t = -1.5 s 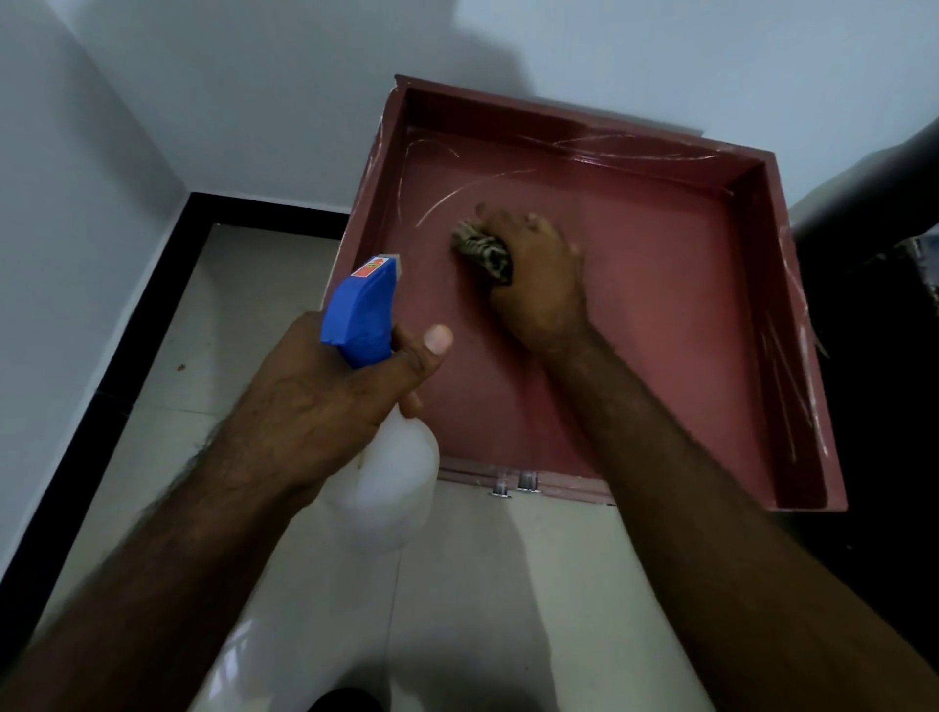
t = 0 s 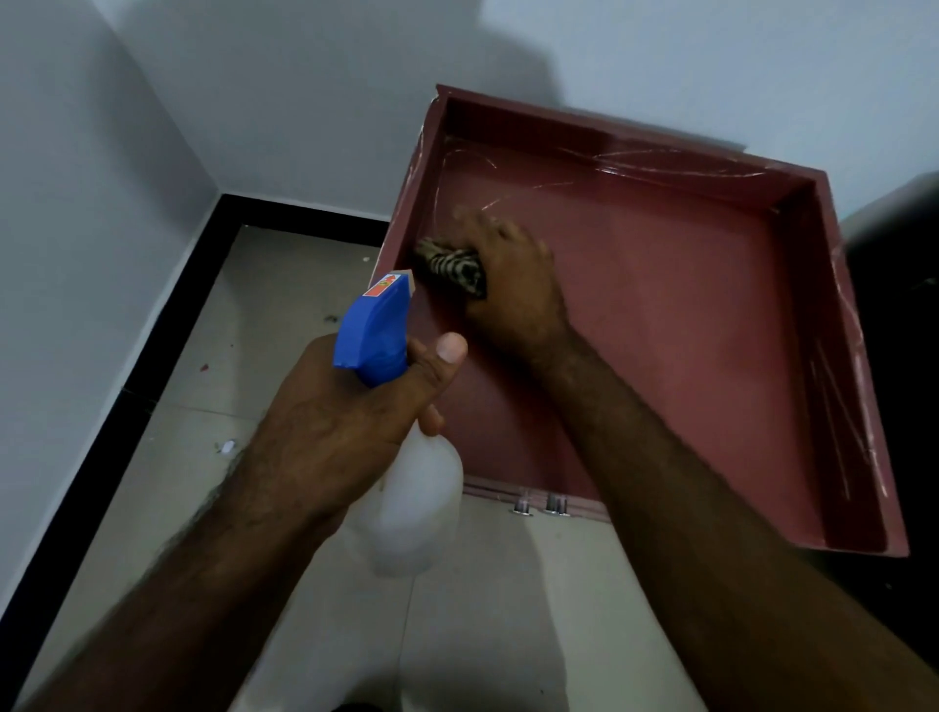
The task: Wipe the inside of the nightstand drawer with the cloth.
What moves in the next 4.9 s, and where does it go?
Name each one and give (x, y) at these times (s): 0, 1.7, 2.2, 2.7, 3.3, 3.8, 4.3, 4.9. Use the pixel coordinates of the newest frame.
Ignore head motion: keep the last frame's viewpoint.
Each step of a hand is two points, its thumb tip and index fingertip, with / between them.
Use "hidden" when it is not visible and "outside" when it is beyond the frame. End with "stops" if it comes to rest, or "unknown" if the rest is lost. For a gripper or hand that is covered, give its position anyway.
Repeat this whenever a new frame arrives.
white spray bottle with blue nozzle: (409, 458) (406, 455) (409, 451) (412, 450) (416, 434) (413, 431) (410, 428) (405, 428)
checkered cloth: (453, 267) (523, 203) (532, 195) (592, 185) (505, 206) (471, 240) (456, 183) (456, 189)
right hand: (460, 287)/(466, 206) (521, 236)/(541, 157) (529, 227)/(556, 148) (592, 210)/(622, 147) (518, 243)/(523, 154) (466, 259)/(479, 187) (454, 206)/(467, 128) (454, 208)/(468, 130)

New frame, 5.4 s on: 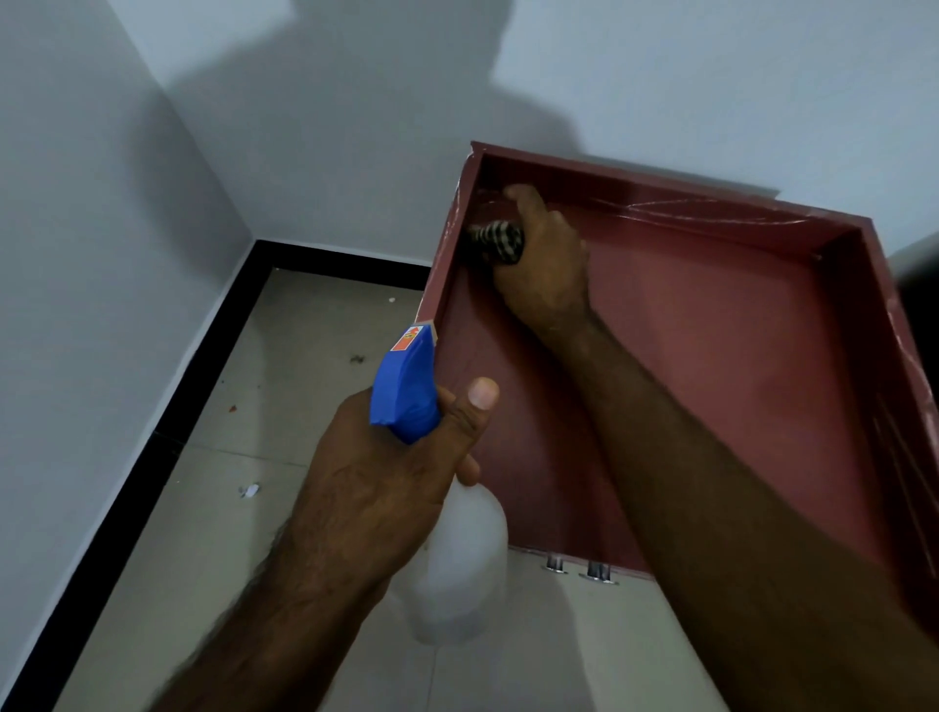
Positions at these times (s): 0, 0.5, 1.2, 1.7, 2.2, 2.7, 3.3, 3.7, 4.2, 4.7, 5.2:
white spray bottle with blue nozzle: (459, 502) (459, 499) (457, 499) (456, 507) (472, 509) (656, 580) (763, 563) (818, 660) outside outside outside
checkered cloth: (496, 242) (545, 206) (494, 190) (484, 284) (533, 302) (682, 327) (755, 395) (765, 507) outside outside outside
left hand: (485, 373)/(471, 414) (481, 384)/(474, 427) (480, 381)/(471, 416) (485, 379)/(473, 425) (507, 371)/(488, 430) (695, 397)/(728, 425) (838, 418)/(787, 469) unknown
right hand: (493, 260)/(511, 194) (540, 223)/(572, 165) (500, 220)/(512, 149) (483, 298)/(498, 228) (544, 327)/(544, 252) (700, 367)/(703, 284) (763, 440)/(773, 351) (757, 539)/(763, 461) outside outside outside

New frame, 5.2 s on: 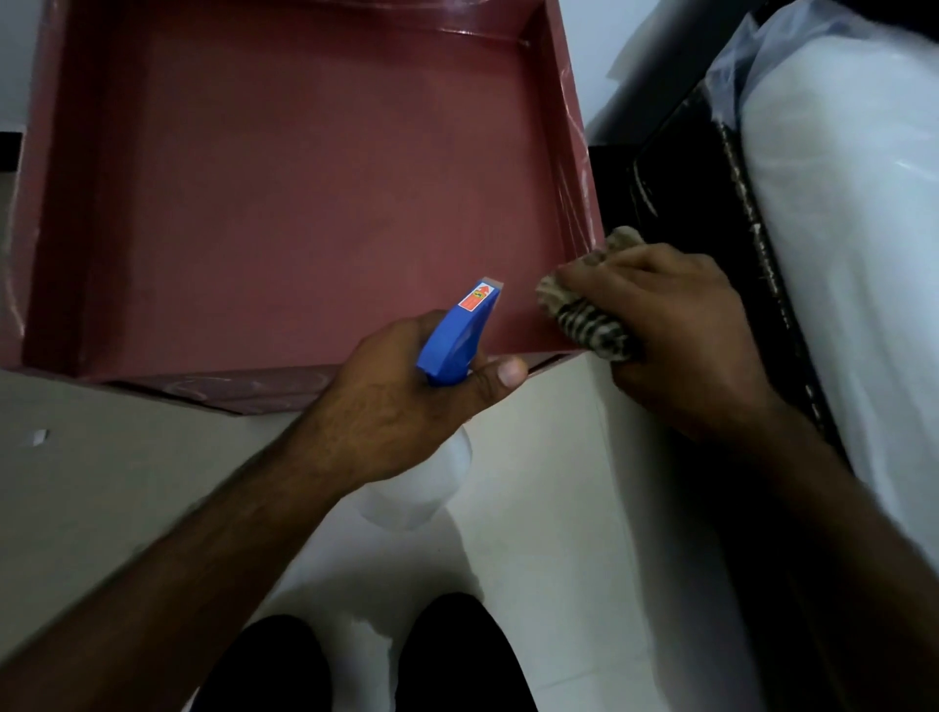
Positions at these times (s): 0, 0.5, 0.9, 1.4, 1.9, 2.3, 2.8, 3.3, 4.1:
white spray bottle with blue nozzle: (446, 454) (419, 449) (411, 422) (399, 386) (396, 391) (389, 379) (362, 328) (355, 266) (373, 249)
checkered cloth: (587, 311) (542, 275) (528, 300) (535, 282) (524, 237) (523, 252) (525, 218) (525, 206) (505, 94)
left hand: (532, 357)/(466, 379) (500, 343)/(447, 365) (489, 301)/(441, 339) (462, 258)/(425, 304) (454, 267)/(420, 305) (444, 251)/(413, 292) (423, 169)/(385, 245) (415, 103)/(380, 167) (419, 89)/(375, 143)
right hand: (611, 337)/(571, 266) (554, 288)/(535, 244) (525, 290)/(527, 254) (538, 283)/(533, 232) (540, 232)/(533, 198) (538, 248)/(526, 209) (545, 220)/(535, 192) (536, 207)/(532, 165) (517, 112)/(525, 75)

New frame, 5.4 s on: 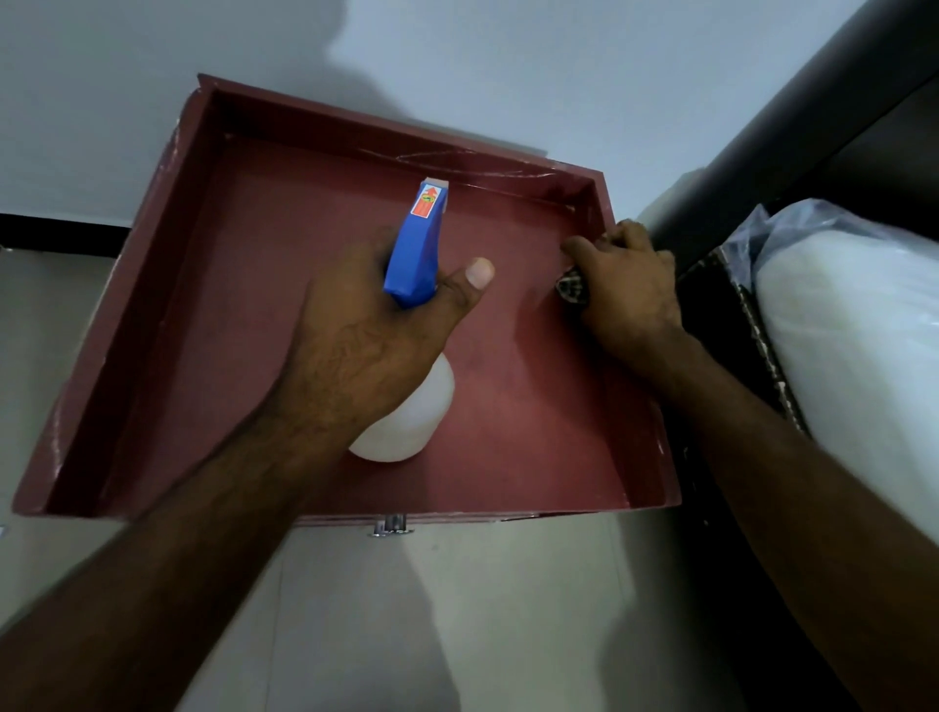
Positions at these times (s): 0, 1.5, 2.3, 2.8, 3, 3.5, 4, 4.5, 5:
white spray bottle with blue nozzle: (433, 379) (395, 348) (399, 348) (403, 355) (402, 356) (399, 351) (399, 354) (398, 362) (377, 339)
checkered cloth: (572, 285) (554, 217) (593, 178) (563, 147) (548, 141) (539, 161) (575, 178) (563, 183) (543, 182)
left hand: (483, 253)/(437, 288) (439, 221)/(396, 253) (443, 223)/(399, 253) (446, 230)/(400, 259) (444, 228)/(397, 260) (443, 224)/(396, 258) (445, 224)/(396, 260) (439, 231)/(391, 263) (406, 223)/(367, 243)
right hand: (580, 293)/(574, 249) (573, 221)/(564, 189) (587, 193)/(599, 141) (566, 185)/(592, 120) (550, 172)/(568, 107) (551, 167)/(580, 129) (564, 170)/(595, 159) (559, 180)/(589, 164) (542, 193)/(579, 159)

